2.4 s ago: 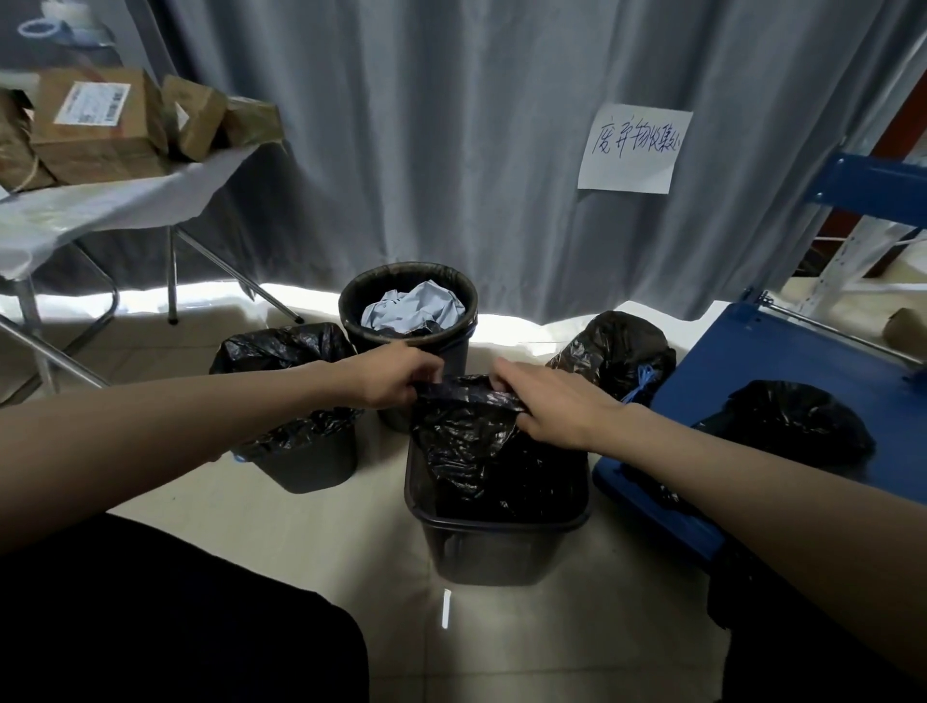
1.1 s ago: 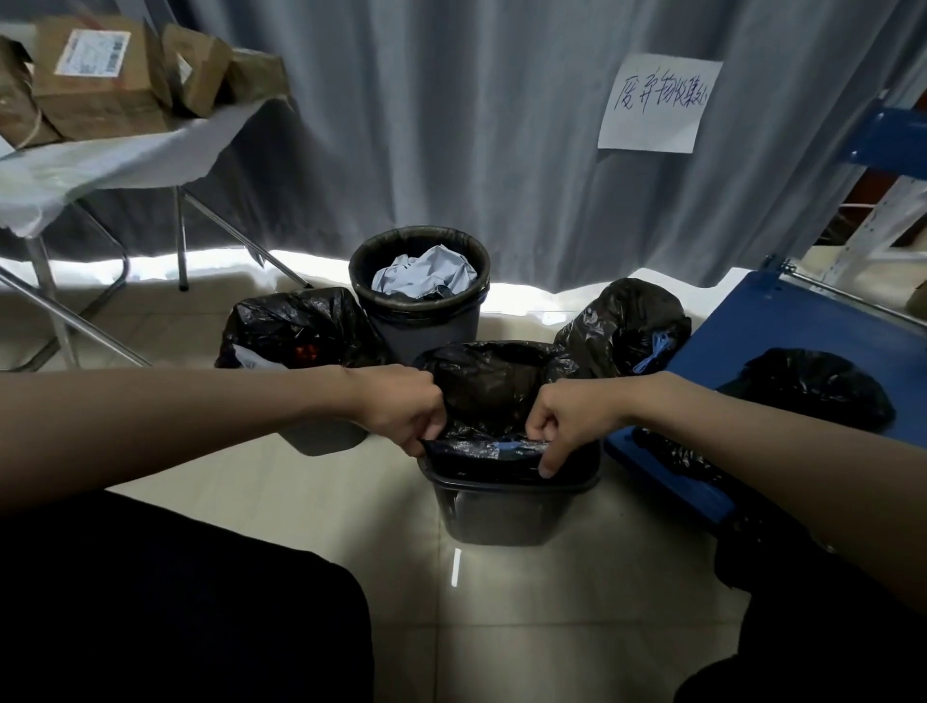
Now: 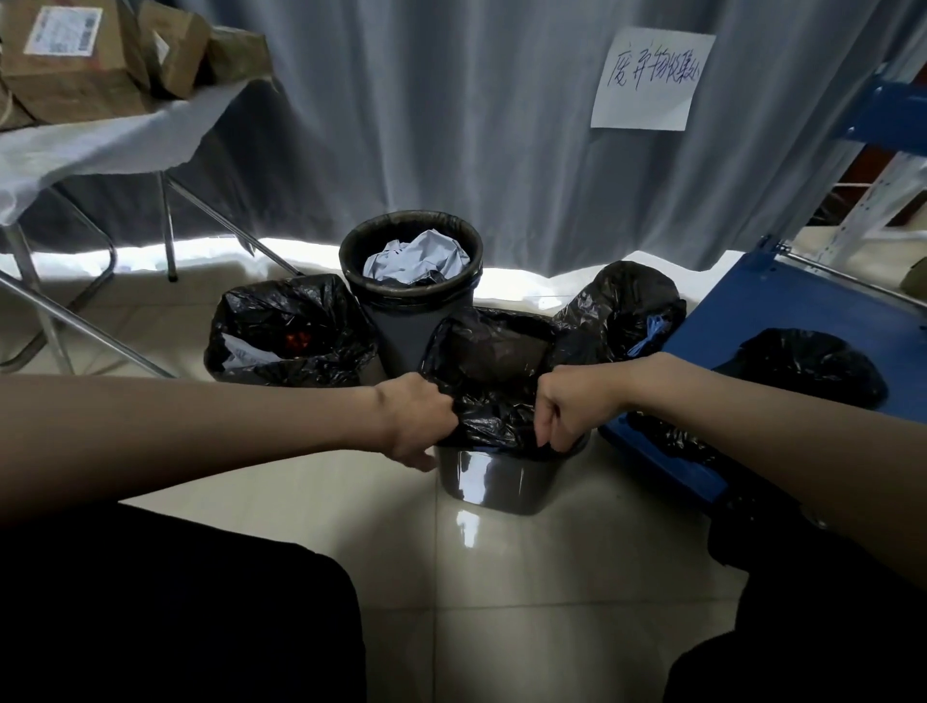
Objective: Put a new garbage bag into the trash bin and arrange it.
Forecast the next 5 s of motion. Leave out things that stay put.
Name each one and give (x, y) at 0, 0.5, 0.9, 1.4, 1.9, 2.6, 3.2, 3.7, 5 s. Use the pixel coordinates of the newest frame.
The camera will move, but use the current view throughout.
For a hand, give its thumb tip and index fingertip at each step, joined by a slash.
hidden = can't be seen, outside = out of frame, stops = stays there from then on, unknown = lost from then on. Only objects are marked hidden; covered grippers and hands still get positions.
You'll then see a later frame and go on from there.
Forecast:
empty black garbage bag: (497, 384) (511, 360) (516, 366) (520, 380) (518, 376) (506, 373) (498, 379) stops
left hand: (437, 455)/(425, 426) (508, 446)/(503, 424) (492, 445)/(495, 433) (496, 452)/(487, 434) (487, 438)/(491, 424) (490, 434)/(503, 426) (479, 463)/(452, 451) (418, 436)/(428, 417) (414, 411)/(416, 419)
right hand: (554, 440)/(535, 442) (578, 440)/(568, 430) (583, 442)/(570, 443) (609, 484)/(576, 478) (584, 386)/(615, 402) (576, 352)/(583, 344) (496, 421)/(529, 426) (556, 455)/(562, 434) (543, 448)/(545, 436)

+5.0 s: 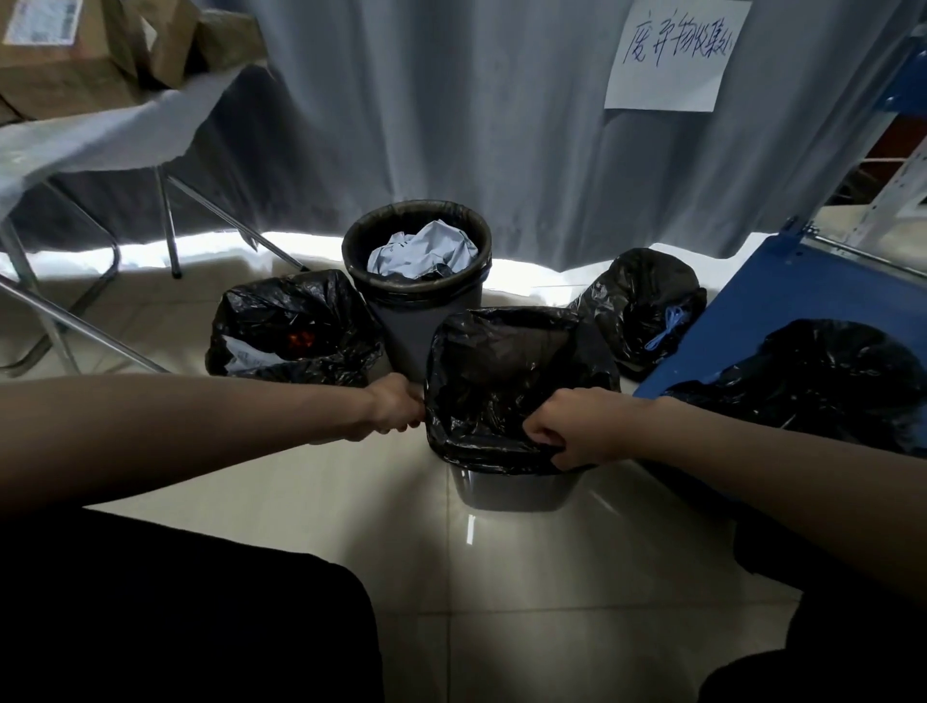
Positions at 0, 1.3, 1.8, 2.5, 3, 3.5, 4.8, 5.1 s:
dark gray rectangular trash bin: (517, 471) (525, 470) (524, 471) (524, 469) (524, 477) (522, 485) (533, 406) (518, 375)
empty black garbage bag: (510, 384) (514, 403) (521, 404) (522, 408) (525, 418) (520, 425) (540, 332) (525, 306)
left hand: (423, 414)/(425, 423) (416, 363)/(422, 372) (401, 369)/(417, 378) (452, 340)/(459, 333) (461, 357)/(417, 358) (440, 407)/(429, 384) (477, 356)/(459, 329) (466, 336)/(445, 314)
right hand: (560, 453)/(562, 442) (521, 395)/(554, 393) (588, 385)/(592, 385) (593, 340)/(599, 337) (580, 357)/(595, 366) (585, 396)/(593, 401) (591, 391)/(603, 342) (571, 362)/(577, 318)

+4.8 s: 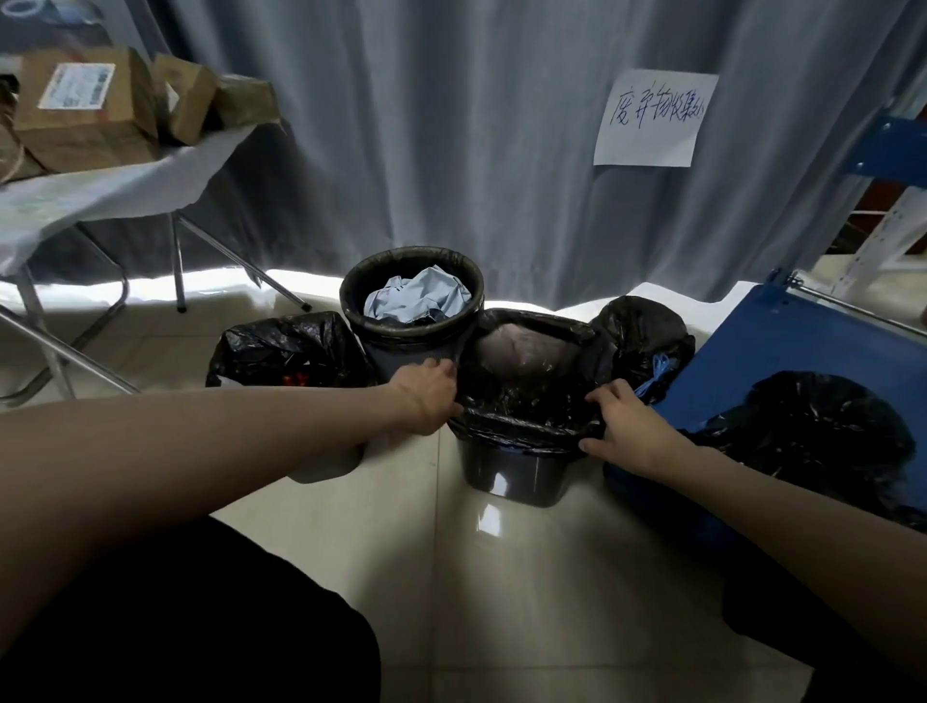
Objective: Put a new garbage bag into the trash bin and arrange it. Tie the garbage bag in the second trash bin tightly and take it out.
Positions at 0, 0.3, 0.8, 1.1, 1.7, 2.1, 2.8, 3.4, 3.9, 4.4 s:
dark gray rectangular trash bin: (519, 452) (505, 422) (504, 364) (498, 352) (485, 327) (475, 318) stops
empty black garbage bag: (526, 380) (512, 355) (503, 307) (499, 296) (487, 275) (478, 267) stops
round gray bin with crumpled paper: (413, 319) (413, 319) (413, 319) (413, 319) (381, 289) (364, 292) (355, 312) stops
small gray trash bin: (319, 457) (319, 457) (319, 457) (319, 457) (319, 457) (319, 457) (294, 400) (259, 443) (396, 539) (501, 579)
filled black drawstring garbage bag: (287, 362) (287, 362) (287, 362) (287, 362) (287, 362) (287, 362) (291, 394) (276, 393) (408, 458) (504, 496)
left hand: (464, 402)/(448, 374) (454, 382)/(435, 359) (469, 337)/(446, 321) (463, 322)/(441, 309) (386, 301)/(379, 283) (373, 296)/(371, 282) (310, 350)/(310, 332) (224, 411)/(226, 408) (354, 414)/(350, 396) (428, 424)/(431, 416)
right hand: (575, 439)/(587, 391) (557, 409)/(563, 366) (563, 340)/(558, 322) (553, 342)/(548, 322) (520, 341)/(522, 291) (508, 335)/(511, 284) (354, 365)/(368, 377) (333, 396)/(351, 385) (491, 430)/(494, 424) (592, 455)/(604, 466)

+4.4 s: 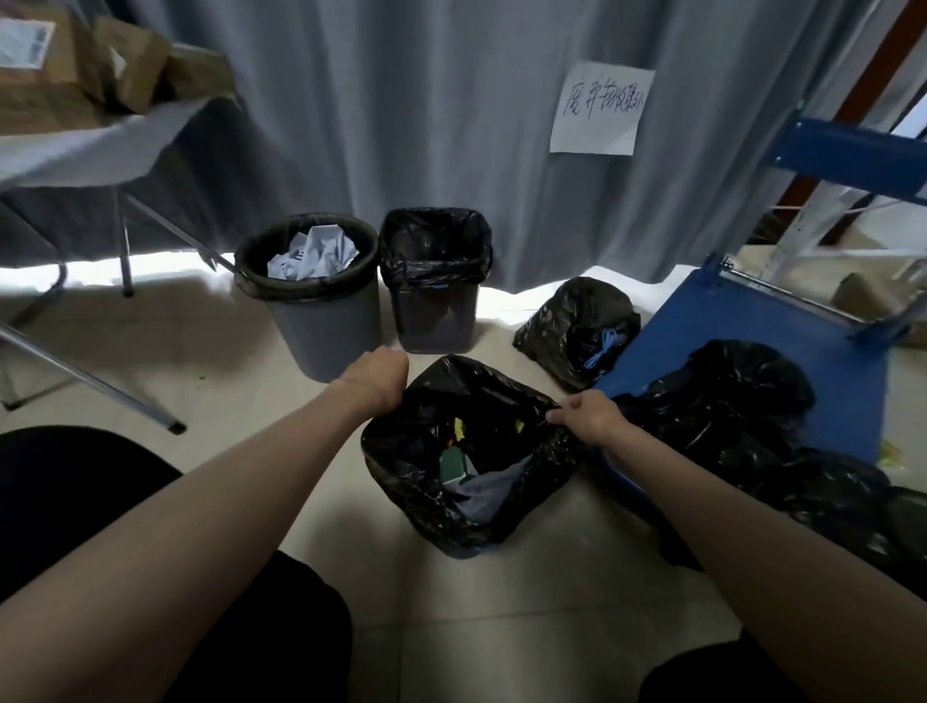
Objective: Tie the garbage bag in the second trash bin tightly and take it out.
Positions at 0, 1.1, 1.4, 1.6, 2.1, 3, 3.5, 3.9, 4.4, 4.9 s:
small gray trash bin: (463, 519) (469, 540) stops
filled black drawstring garbage bag: (466, 452) (488, 472) (485, 473) (487, 475) (503, 477) (478, 473) (471, 457) stops
left hand: (394, 390)/(396, 384) (399, 432)/(398, 433) (408, 437)/(395, 432) (468, 381)/(458, 375) (558, 398)/(562, 395) (460, 370)/(457, 372) (453, 350)/(454, 336) (437, 385)/(428, 391) (406, 359)/(411, 353) (395, 414)/(384, 399)
right hand: (547, 415)/(557, 425) (579, 419)/(587, 422) (583, 408)/(585, 403) (566, 400)/(574, 409) (574, 405)/(593, 413) (563, 419)/(582, 423) (560, 425)/(569, 422) (549, 417)/(565, 418) (572, 402)/(576, 398) (560, 425)/(570, 437)

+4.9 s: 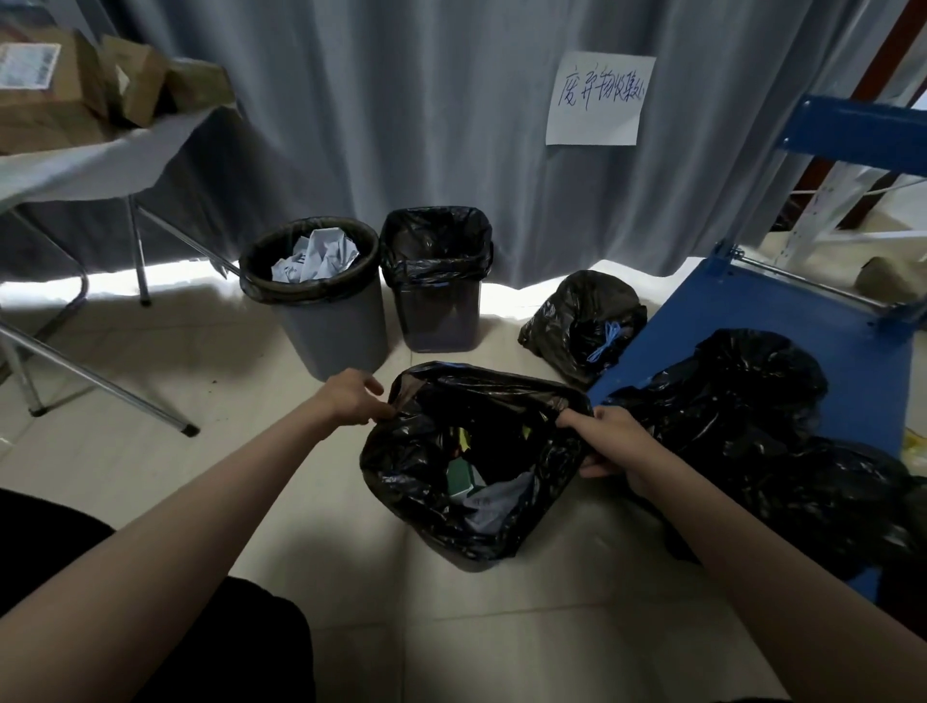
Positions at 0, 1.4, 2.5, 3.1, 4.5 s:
filled black drawstring garbage bag: (472, 457) (468, 438) (474, 439) (464, 452) (465, 453)
left hand: (393, 410)/(383, 396) (359, 408)/(342, 386) (478, 473)/(473, 474) (504, 448)/(477, 445) (423, 437)/(410, 447)
right hand: (556, 418)/(566, 429) (575, 420)/(591, 394) (533, 455)/(502, 413) (505, 427)/(509, 438) (504, 495)/(510, 498)

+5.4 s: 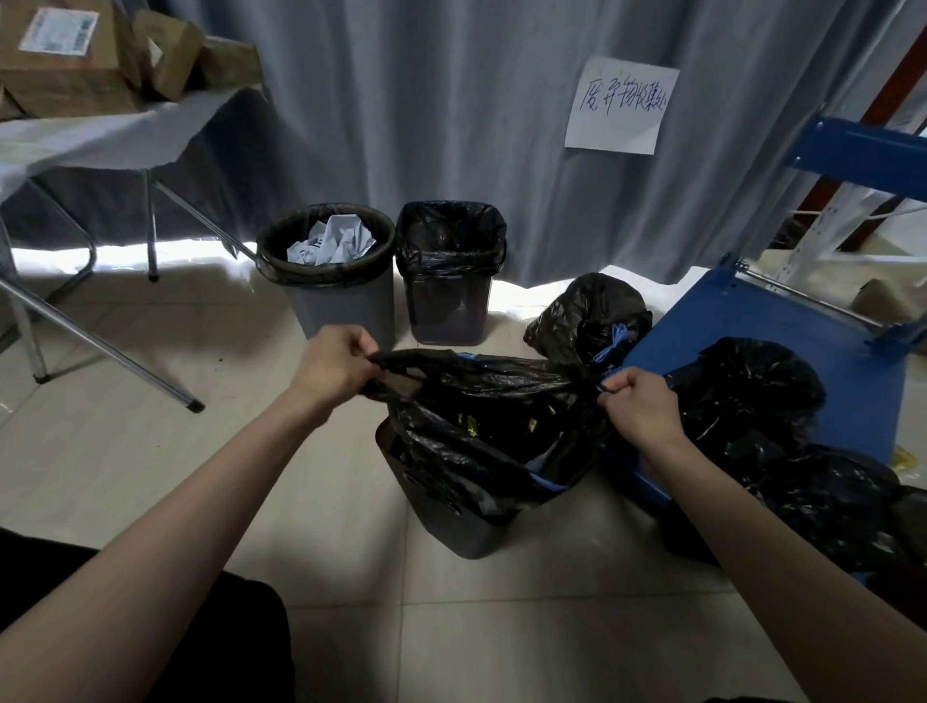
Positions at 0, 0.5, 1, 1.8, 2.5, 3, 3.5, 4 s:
filled black drawstring garbage bag: (487, 428) (476, 425) (474, 432) (467, 429) (475, 428) (482, 426) stops
left hand: (376, 379)/(375, 366) (413, 350)/(389, 307) (448, 378)/(442, 353) (476, 344)/(471, 343) (492, 316)/(491, 312) (453, 356)/(449, 356) (484, 368)/(478, 332) (497, 350)/(491, 347)
right hand: (605, 397)/(601, 393) (556, 386)/(581, 367) (573, 368)/(570, 374) (486, 356)/(492, 357) (472, 335)/(471, 321) (517, 317)/(515, 325) (503, 295)/(495, 297) (510, 295)/(497, 281)

